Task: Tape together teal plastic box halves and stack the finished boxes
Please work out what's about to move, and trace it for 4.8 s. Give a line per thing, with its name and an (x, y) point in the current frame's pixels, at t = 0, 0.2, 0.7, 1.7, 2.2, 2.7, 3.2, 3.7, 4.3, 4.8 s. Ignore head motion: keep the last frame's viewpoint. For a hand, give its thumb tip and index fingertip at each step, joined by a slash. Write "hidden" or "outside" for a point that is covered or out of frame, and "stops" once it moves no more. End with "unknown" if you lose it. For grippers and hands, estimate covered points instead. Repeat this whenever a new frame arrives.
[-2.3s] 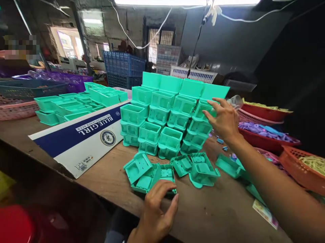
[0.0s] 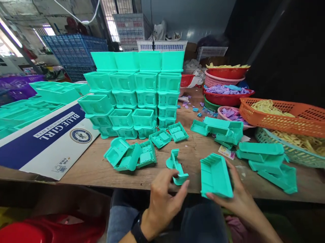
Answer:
teal box half with flat panel: (216, 176) (203, 170) (194, 170) (193, 172) (194, 172) (194, 173) (193, 174) (192, 175) (189, 175) (188, 178)
left hand: (187, 181)/(182, 174) (185, 187)/(167, 149) (181, 191)/(178, 156) (187, 193)/(180, 157) (190, 196)/(181, 158) (189, 197)/(181, 159) (188, 199)/(179, 159) (190, 202)/(179, 158) (197, 205)/(180, 161) (183, 195)/(178, 166)
right hand: (204, 190)/(219, 159) (196, 184)/(205, 153) (183, 194)/(189, 156) (186, 199)/(188, 156) (184, 200)/(189, 155) (184, 200)/(190, 156) (182, 201)/(189, 157) (185, 197)/(191, 157) (182, 193)/(194, 162) (188, 188)/(192, 168)

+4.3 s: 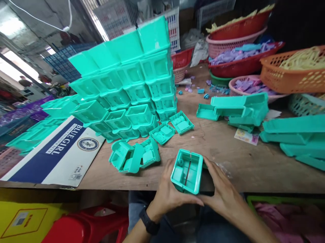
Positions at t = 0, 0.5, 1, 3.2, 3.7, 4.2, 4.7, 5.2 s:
teal box half with rounded flange: (181, 169) (187, 166) (194, 169) hidden (186, 179) (203, 175) (204, 198) (199, 170)
teal box half with flat panel: (193, 173) (195, 176) (200, 180) hidden (210, 182) (212, 195) (216, 193) (208, 194)
left hand: (208, 207)/(185, 156) (192, 193)/(183, 161) (195, 196)/(185, 166) unknown
right hand: (194, 188)/(202, 155) (198, 184)/(201, 160) (218, 152)/(195, 156) unknown

